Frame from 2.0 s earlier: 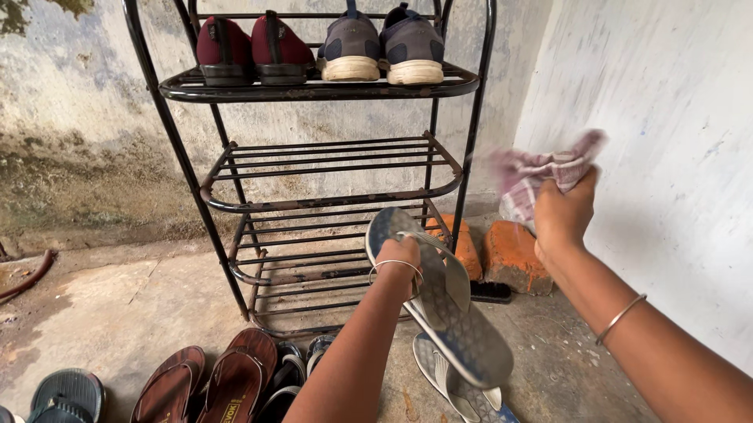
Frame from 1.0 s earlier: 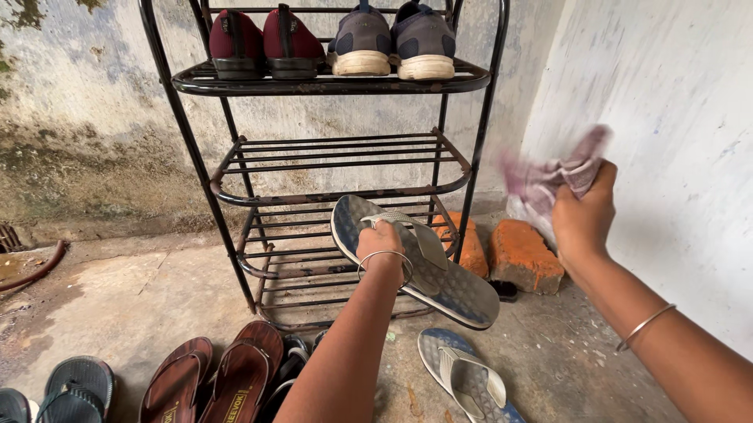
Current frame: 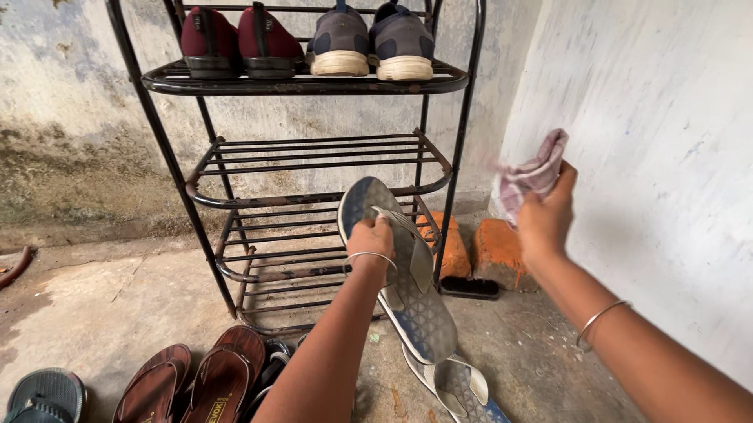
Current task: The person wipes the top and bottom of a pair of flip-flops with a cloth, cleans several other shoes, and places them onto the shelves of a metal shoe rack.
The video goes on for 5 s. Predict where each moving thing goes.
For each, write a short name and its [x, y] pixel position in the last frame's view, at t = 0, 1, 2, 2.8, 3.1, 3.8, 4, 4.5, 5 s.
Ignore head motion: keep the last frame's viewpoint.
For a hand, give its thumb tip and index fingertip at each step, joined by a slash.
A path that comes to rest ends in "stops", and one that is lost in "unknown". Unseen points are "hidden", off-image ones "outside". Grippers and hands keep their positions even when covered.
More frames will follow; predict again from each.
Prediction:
grey and blue flip-flop: [400, 270] [396, 268] [448, 267] [407, 254] [370, 228] [349, 232] [355, 247] [395, 268] [384, 277]
pink checked cloth: [529, 176] [490, 194] [472, 198] [445, 223] [489, 197] [525, 150] [427, 245] [394, 242] [431, 233]
left hand: [383, 217]/[384, 232] [384, 219]/[364, 232] [433, 213]/[419, 231] [425, 205]/[420, 192] [425, 212]/[424, 200] [404, 254]/[410, 244] [411, 269]/[410, 262] [435, 302]/[441, 291] [442, 260]/[430, 253]
right hand: [522, 190]/[526, 170] [495, 209]/[493, 195] [463, 216]/[484, 201] [427, 246]/[445, 196] [487, 187]/[484, 191] [495, 174]/[486, 166] [441, 249]/[427, 241] [427, 245]/[410, 238] [461, 229]/[442, 216]

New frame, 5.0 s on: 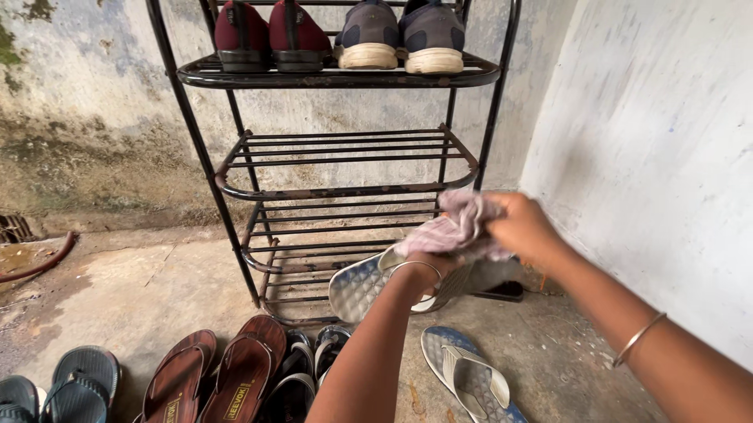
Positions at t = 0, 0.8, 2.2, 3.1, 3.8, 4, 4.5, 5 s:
grey and blue flip-flop: [406, 273] [391, 262] [457, 265] [426, 292] [410, 263] [406, 265] [404, 259] [405, 254]
pink checked cloth: [456, 229] [560, 175] [486, 214] [548, 201] [451, 274] [498, 220] [509, 225] [522, 245]
left hand: [466, 258]/[454, 250] [415, 211]/[420, 223] [459, 224]/[438, 234] [425, 247]/[411, 245] [398, 236]/[379, 246] [394, 236]/[372, 249] [390, 230]/[369, 243] [393, 225]/[377, 228]
right hand: [488, 226]/[469, 213] [544, 189]/[550, 182] [477, 237]/[491, 221] [538, 218]/[540, 214] [472, 277]/[468, 269] [509, 215]/[502, 214] [522, 230]/[516, 220] [553, 236]/[543, 231]

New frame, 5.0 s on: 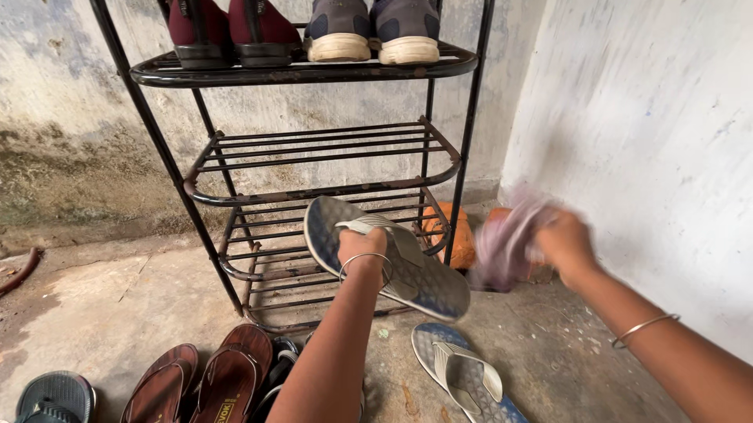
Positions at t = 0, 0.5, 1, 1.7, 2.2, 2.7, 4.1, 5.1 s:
grey and blue flip-flop: [391, 258] [398, 270] [415, 305] [395, 279] [389, 273] [411, 289] [441, 298] [375, 259]
pink checked cloth: [508, 241] [515, 243] [505, 208] [436, 268] [456, 289] [464, 232] [478, 218] [401, 229]
left hand: [377, 230]/[360, 233] [394, 232]/[378, 227] [418, 228]/[426, 259] [364, 209]/[384, 245] [357, 220]/[369, 244] [393, 215]/[397, 241] [406, 192]/[454, 226] [360, 189]/[343, 191]
right hand: [538, 230]/[528, 226] [540, 231]/[530, 221] [524, 205]/[523, 199] [458, 271]/[440, 262] [484, 288]/[462, 289] [478, 219]/[477, 216] [461, 241]/[451, 223] [436, 224]/[411, 214]

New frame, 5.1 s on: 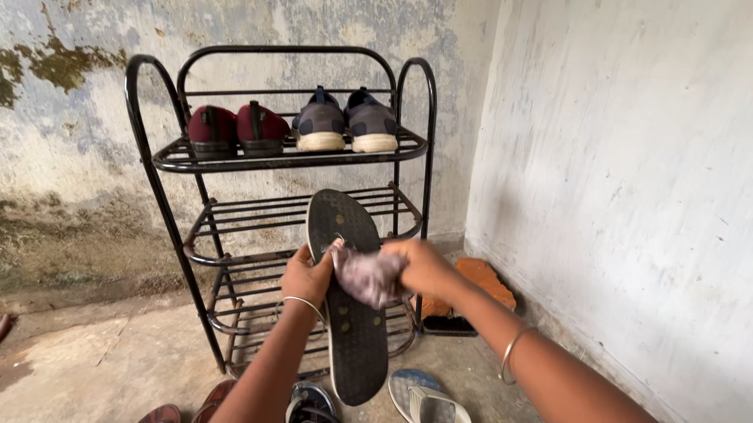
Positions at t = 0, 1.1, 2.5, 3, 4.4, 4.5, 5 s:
grey and blue flip-flop: [351, 300] [323, 271] [341, 280] [365, 297] [349, 281] [342, 278] [347, 287]
pink checked cloth: [369, 275] [384, 242] [421, 294] [426, 262] [399, 303] [400, 292] [445, 303]
left hand: [339, 245]/[326, 246] [285, 239]/[282, 249] [319, 243]/[312, 252] [357, 250]/[343, 264] [318, 250]/[315, 261] [311, 250]/[307, 258] [320, 249]/[316, 257]
right hand: [396, 270]/[377, 263] [409, 249]/[393, 236] [433, 272]/[419, 276] [429, 242]/[417, 234] [429, 285]/[411, 284] [431, 278]/[413, 276] [441, 282]/[434, 288]

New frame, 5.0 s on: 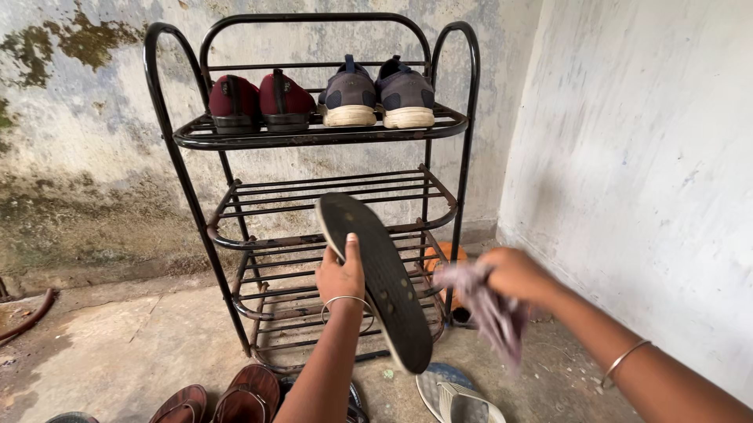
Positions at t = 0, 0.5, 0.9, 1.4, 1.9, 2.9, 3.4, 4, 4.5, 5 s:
grey and blue flip-flop: [379, 280] [436, 323] [437, 323] [438, 325] [410, 294] [374, 276] [407, 300] [418, 308] [406, 289] [383, 272]
pink checked cloth: [488, 303] [428, 250] [465, 256] [465, 275] [464, 296] [477, 324] [456, 285] [507, 189] [516, 214] [476, 215]
left hand: [351, 237]/[346, 246] [421, 268]/[406, 265] [434, 264]/[416, 270] [433, 266]/[414, 269] [380, 246]/[376, 253] [349, 235]/[338, 243] [402, 251]/[382, 267] [422, 260]/[401, 272] [374, 245]/[369, 252] [343, 245]/[339, 250]
right hand: [484, 280]/[476, 286] [434, 279]/[439, 260] [459, 256]/[463, 262] [473, 271]/[472, 262] [478, 299]/[470, 287] [489, 300]/[479, 292] [460, 266]/[467, 260] [513, 204]/[517, 189] [520, 218]/[527, 201] [491, 236]/[489, 209]

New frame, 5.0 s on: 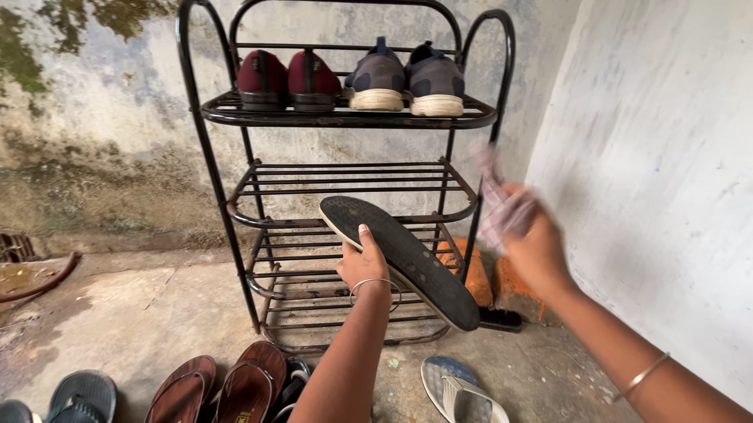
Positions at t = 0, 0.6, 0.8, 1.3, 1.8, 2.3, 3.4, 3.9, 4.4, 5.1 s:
grey and blue flip-flop: [400, 258] [388, 257] [406, 268] [429, 280] [435, 296] [421, 281] [419, 229] [443, 302] [441, 317] [415, 302]
pink checked cloth: [501, 206] [489, 305] [531, 237] [536, 208] [554, 180] [503, 209] [455, 244] [478, 281] [545, 225] [549, 202]
left hand: [362, 229]/[356, 234] [356, 229]/[349, 237] [379, 226]/[365, 231] [419, 233]/[407, 240] [442, 248]/[423, 254] [395, 239]/[386, 247] [432, 225]/[412, 241] [409, 237]/[400, 249] [426, 255]/[426, 273] [405, 235]/[400, 264]
right hand: [515, 228]/[515, 199] [502, 292]/[499, 283] [545, 223]/[544, 236] [541, 222]/[552, 200] [562, 194]/[581, 171] [522, 220]/[526, 205] [461, 277]/[464, 244] [462, 316]/[473, 297] [555, 230]/[561, 226] [527, 216]/[529, 209]

